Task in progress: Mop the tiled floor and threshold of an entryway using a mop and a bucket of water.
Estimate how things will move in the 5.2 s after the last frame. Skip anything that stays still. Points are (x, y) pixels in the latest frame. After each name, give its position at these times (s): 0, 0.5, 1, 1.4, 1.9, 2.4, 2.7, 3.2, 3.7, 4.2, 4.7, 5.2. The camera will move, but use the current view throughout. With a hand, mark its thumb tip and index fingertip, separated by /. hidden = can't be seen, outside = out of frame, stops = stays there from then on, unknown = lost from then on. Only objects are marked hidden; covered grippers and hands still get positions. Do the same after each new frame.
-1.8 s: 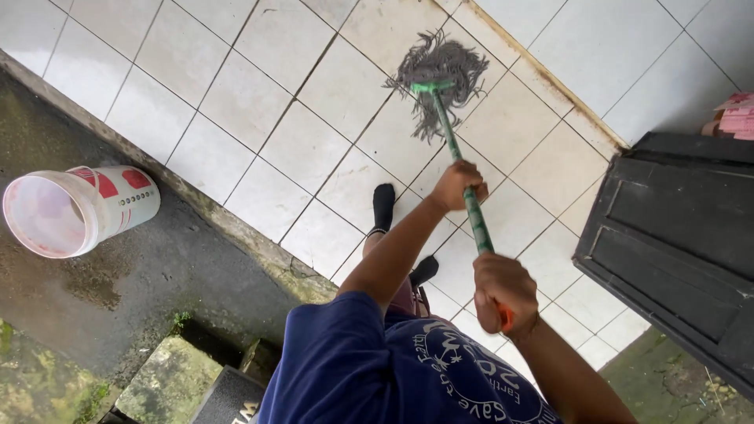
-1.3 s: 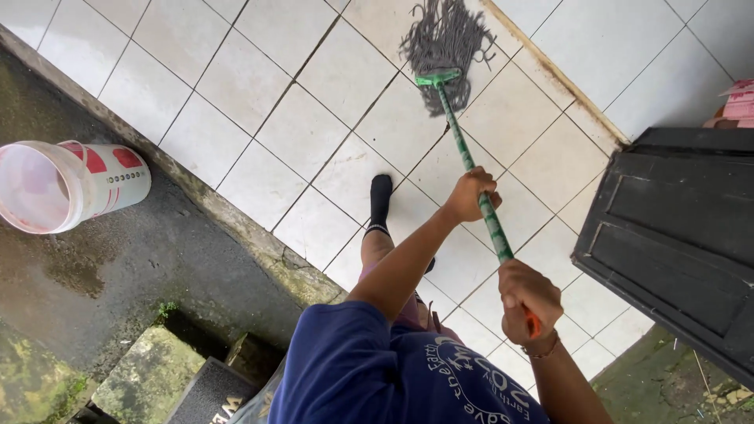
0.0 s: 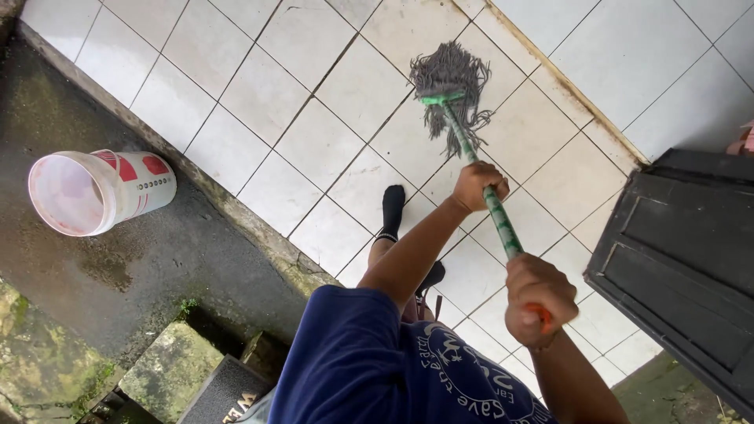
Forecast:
string mop with green handle: (468, 151) (459, 143) (457, 102) (459, 79) (453, 107) (462, 102) (462, 104) (461, 99) (406, 72) (280, 17) (405, 78) (333, 23)
left hand: (503, 181)/(491, 189) (499, 181)/(489, 192) (489, 139)/(478, 147) (496, 112)/(487, 113) (488, 144)/(475, 146) (489, 147)/(480, 148) (493, 152)/(481, 152) (492, 147)/(483, 147) (444, 123)/(441, 125) (308, 78)/(302, 64) (459, 136)/(443, 133) (400, 79)/(401, 78)
right hand: (526, 309)/(521, 300) (522, 275)/(529, 296) (497, 218)/(505, 238) (516, 175)/(521, 198) (490, 214)/(499, 232) (481, 218)/(494, 232) (488, 218)/(491, 228) (490, 194)/(499, 212) (416, 188)/(430, 201) (308, 119)/(315, 119) (445, 181)/(449, 198) (340, 109)/(367, 124)

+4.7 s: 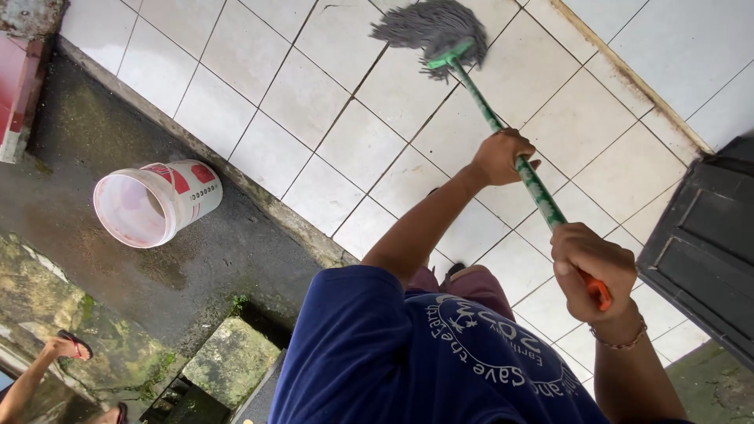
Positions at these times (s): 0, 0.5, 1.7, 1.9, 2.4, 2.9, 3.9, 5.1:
string mop with green handle: (494, 121) (421, 70) outside outside outside outside (396, 6) (350, 111)
left hand: (535, 166)/(517, 162) (473, 108)/(475, 107) (456, 54)/(451, 62) (445, 29)/(439, 29) (452, 36)/(442, 40) (463, 41)/(457, 44) (447, 72)/(439, 77) (389, 146)/(380, 143)
right hand: (566, 255)/(570, 271) (464, 190)/(486, 199) (468, 75)/(484, 98) (447, 36)/(464, 57) (438, 70)/(454, 82) (463, 74)/(481, 85) (436, 110)/(458, 124) (389, 226)/(405, 234)

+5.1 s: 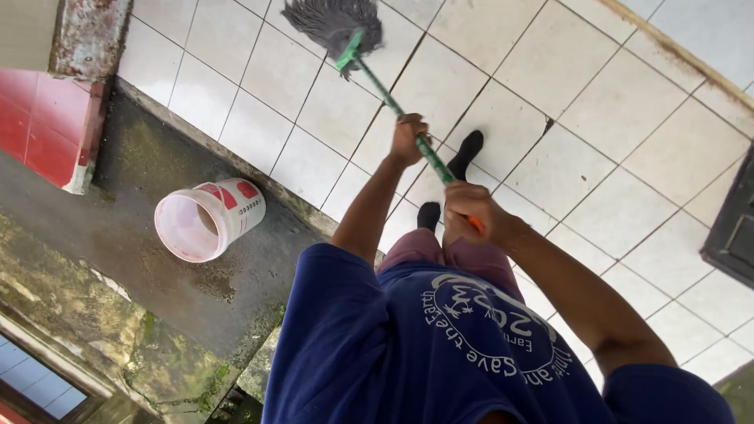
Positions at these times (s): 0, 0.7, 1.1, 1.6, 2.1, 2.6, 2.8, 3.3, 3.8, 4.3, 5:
string mop with green handle: (394, 106) (525, 227) (393, 147) (552, 263) (539, 268) (444, 164) (528, 165) outside outside (655, 77) outside
left hand: (429, 139)/(421, 138) (548, 249)/(554, 236) (407, 169)/(405, 166) (568, 297)/(547, 287) (535, 288)/(528, 283) (449, 181)/(441, 180) (527, 180)/(514, 184) outside outside (607, 120)/(598, 122) outside
right hand: (447, 211)/(464, 218) (562, 381)/(584, 397) (438, 250)/(450, 259) (601, 410)/outside (521, 402)/(539, 420) (471, 283)/(486, 293) (599, 288)/(606, 300) outside outside outside outside

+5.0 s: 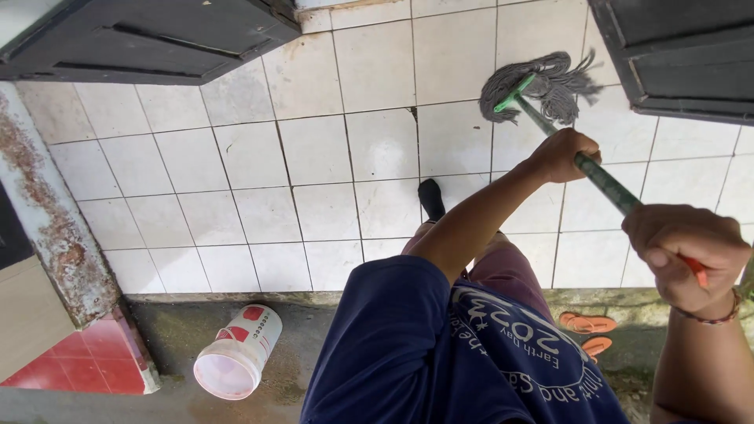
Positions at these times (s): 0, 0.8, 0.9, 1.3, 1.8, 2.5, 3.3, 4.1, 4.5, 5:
string mop with green handle: (547, 127) (455, 104) (526, 103) (727, 169) (706, 164) outside (322, 145) (721, 242) (685, 256) (369, 236)
left hand: (593, 164)/(589, 163) (484, 110)/(470, 122) (553, 118)/(537, 127) (740, 204)/(720, 205) (681, 197)/(679, 195) (740, 204)/(738, 202) (351, 151)/(345, 155) outside (742, 245)/(747, 240) (391, 226)/(385, 233)
right hand: (649, 240)/(661, 261) (596, 199)/(593, 210) (708, 237)/(682, 248) outside outside outside (391, 226)/(408, 225) outside outside (450, 314)/(467, 313)

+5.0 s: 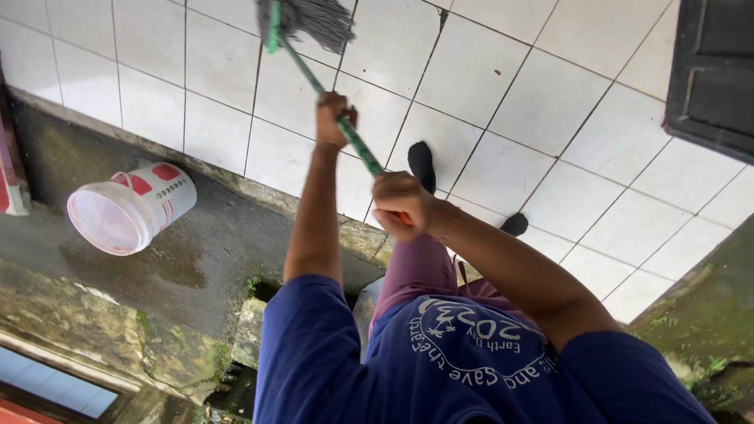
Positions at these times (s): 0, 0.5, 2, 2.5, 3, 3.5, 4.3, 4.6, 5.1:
string mop with green handle: (318, 90) (431, 146) (672, 371) (599, 398) (510, 418) (476, 415) (662, 394) (716, 365) (750, 363)
black door with glass pane: (716, 71) (716, 71) (716, 71) (716, 71) (716, 71) (716, 71) (716, 71) (716, 71) outside
left hand: (351, 110)/(340, 114) (457, 172)/(447, 172) (607, 320)/(598, 313) (598, 413)/(590, 398) outside/(489, 414) outside/(454, 416) (703, 403)/(705, 404) outside outside
right hand: (376, 210)/(397, 216) (529, 299)/(542, 317) outside outside outside outside outside outside outside

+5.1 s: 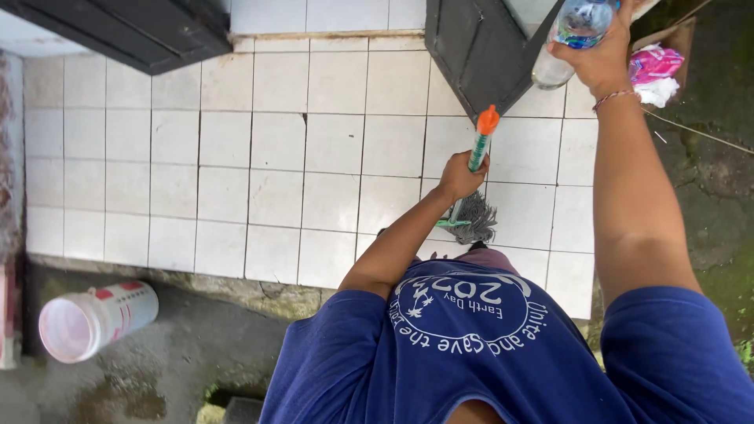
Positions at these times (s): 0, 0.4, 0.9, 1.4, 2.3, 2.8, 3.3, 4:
string mop with green handle: (463, 188) (470, 202) (433, 188) (418, 179) (423, 167) (356, 134) (339, 121) (414, 123)
clear plastic bottle with blue cap: (574, 35) (518, 81) (522, 207) (557, 171) (559, 192) (419, 179) (432, 211) (458, 229)
black door with glass pane: (507, 29) (463, 77) (399, 85) (360, 50) stops
left hand: (485, 166)/(488, 165) (487, 187)/(491, 180) (424, 155)/(426, 161) (411, 168)/(411, 184) (435, 151)/(424, 166) (351, 118)/(346, 79) (333, 111)/(322, 67) (407, 95)/(408, 91)
right hand: (549, 49)/(574, 14) (492, 89)/(511, 60) (496, 202)/(510, 200) (530, 176)/(551, 172) (537, 193)/(569, 188) (415, 175)/(443, 174) (428, 207)/(455, 210) (450, 229)/(471, 237)

